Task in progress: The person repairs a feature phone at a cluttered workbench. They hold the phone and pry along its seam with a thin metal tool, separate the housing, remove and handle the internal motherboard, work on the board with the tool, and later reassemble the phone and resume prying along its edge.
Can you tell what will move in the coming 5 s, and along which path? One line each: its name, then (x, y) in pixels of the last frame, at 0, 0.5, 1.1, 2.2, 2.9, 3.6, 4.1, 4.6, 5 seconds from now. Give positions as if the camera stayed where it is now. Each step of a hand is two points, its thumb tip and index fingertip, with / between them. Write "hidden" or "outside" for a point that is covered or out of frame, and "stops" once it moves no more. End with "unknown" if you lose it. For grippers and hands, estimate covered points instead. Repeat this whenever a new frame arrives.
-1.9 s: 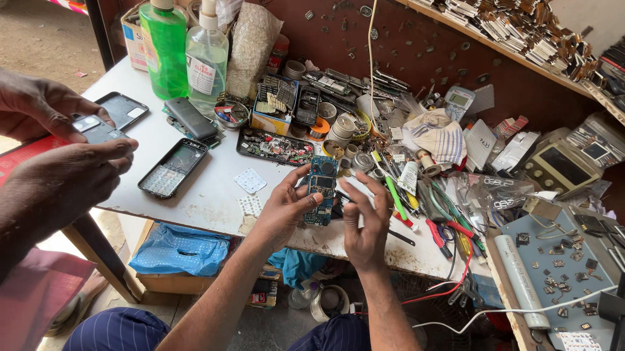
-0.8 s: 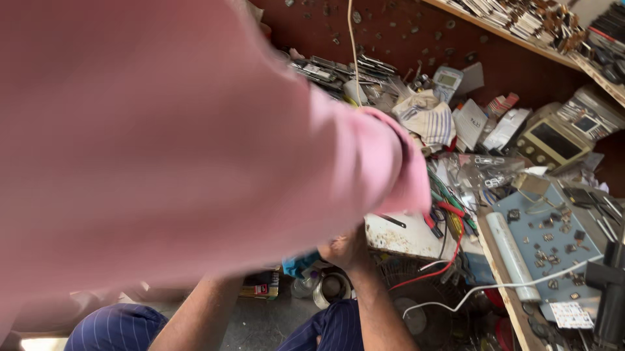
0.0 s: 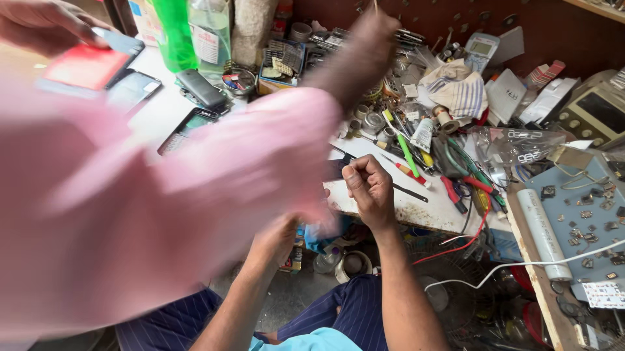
blue phone motherboard with screen: hidden (313, 188) (314, 185) (317, 155) (316, 154) (314, 154) (315, 154) (332, 207) (297, 243)
left hand: (306, 202)/(297, 175) (310, 198)/(305, 169) (309, 193)/(304, 163) (312, 163)/(315, 137) (304, 156)/(313, 136) (303, 157)/(312, 136) (307, 158)/(311, 136) (326, 217)/(326, 187) (296, 250)/(297, 219)
right hand: (346, 172)/(347, 171) (333, 177)/(335, 163) (338, 178)/(337, 162) (334, 178)/(334, 153) (335, 175)/(333, 151) (335, 173)/(333, 151) (340, 171)/(339, 149) (333, 172)/(334, 152) (257, 159)/(255, 150)

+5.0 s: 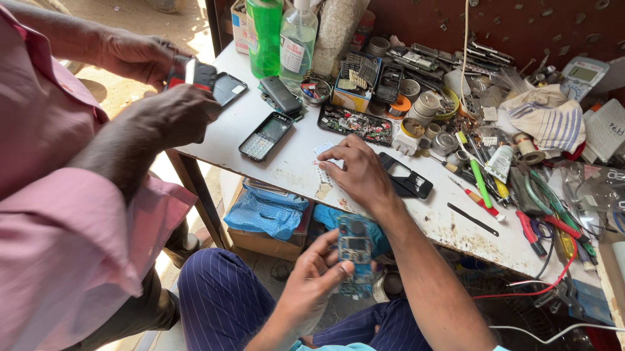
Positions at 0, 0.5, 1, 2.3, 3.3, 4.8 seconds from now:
blue phone motherboard with screen: (354, 255) (328, 192) (374, 158) (382, 172) (379, 170) (378, 167)
left hand: (354, 262)/(355, 231) (328, 203)/(326, 171) (374, 165)/(375, 140) (382, 180)/(386, 152) (379, 175)/(378, 147) (377, 175)/(371, 138)
right hand: (322, 167)/(322, 158) (340, 152)/(343, 146) (406, 178)/(403, 167) (389, 191)/(391, 186) (392, 189)/(389, 183) (398, 192)/(391, 185)

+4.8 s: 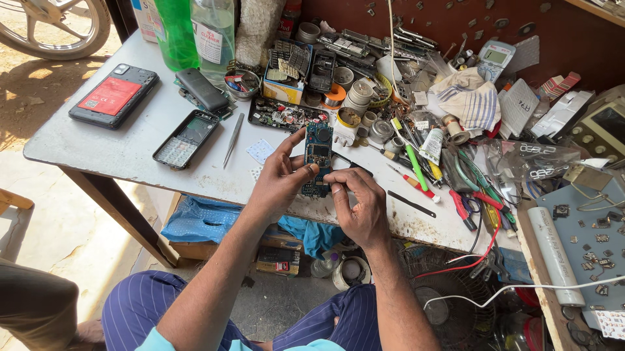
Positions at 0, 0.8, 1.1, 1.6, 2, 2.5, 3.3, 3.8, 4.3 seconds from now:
blue phone motherboard with screen: (316, 160) (293, 144) (299, 144) (301, 143) (302, 146) (304, 144) (300, 148) (311, 154) (316, 155)
black phone housing frame: (350, 168) (350, 168) (350, 168) (292, 144) (291, 142) (295, 141) (296, 145) (307, 156) (314, 162)
small black phone battery: (332, 190) (332, 190) (332, 190) (332, 190) (332, 190) (332, 190) (332, 190) (357, 186) (312, 172)
left hand: (316, 168)/(307, 130) (297, 150)/(291, 129) (296, 147)/(291, 125) (250, 134)/(293, 122) (259, 134)/(295, 122) (290, 141)/(292, 135) (285, 143)/(287, 140) (296, 146)/(304, 146) (301, 150)/(306, 153)
right hand: (338, 183)/(331, 177) (344, 181)/(362, 145) (350, 178)/(373, 146) (301, 166)/(330, 137) (296, 167)/(325, 135) (299, 169)/(337, 124) (338, 232)/(344, 204) (367, 183)/(364, 176) (325, 167)/(333, 135)

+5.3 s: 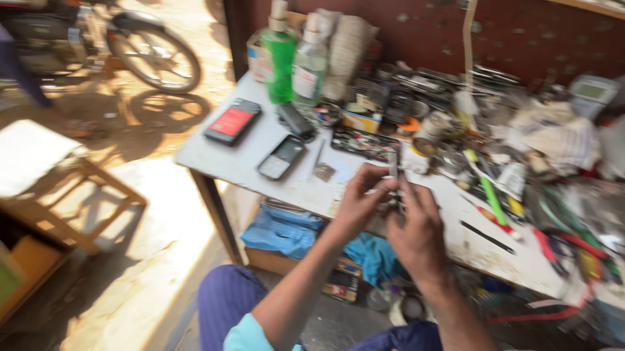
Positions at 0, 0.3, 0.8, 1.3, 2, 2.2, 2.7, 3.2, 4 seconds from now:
blue phone motherboard with screen: (394, 182) (407, 178) (389, 179) (388, 185) (396, 183) (396, 182) (385, 179) (376, 180) (375, 182)
black phone housing frame: (397, 182) (408, 179) (390, 181) (388, 187) (396, 185) (396, 183) (385, 181) (376, 182) (375, 184)
metal tweezers: (317, 158) (317, 158) (317, 158) (317, 158) (387, 158) (412, 158) (490, 157) (432, 218) (422, 221)
left hand: (393, 183)/(390, 173) (405, 193)/(408, 169) (392, 193)/(393, 172) (393, 198)/(373, 151) (402, 193)/(389, 164) (399, 196)/(387, 168) (391, 190)/(378, 167) (384, 189)/(368, 169) (383, 191)/(368, 171)
right hand: (393, 211)/(403, 173) (406, 203)/(410, 177) (462, 216)/(479, 193) (484, 227)/(493, 212) (304, 169)/(317, 143) (311, 168)/(318, 149) (448, 178)/(466, 148) (409, 205)/(415, 202) (401, 208)/(407, 206)

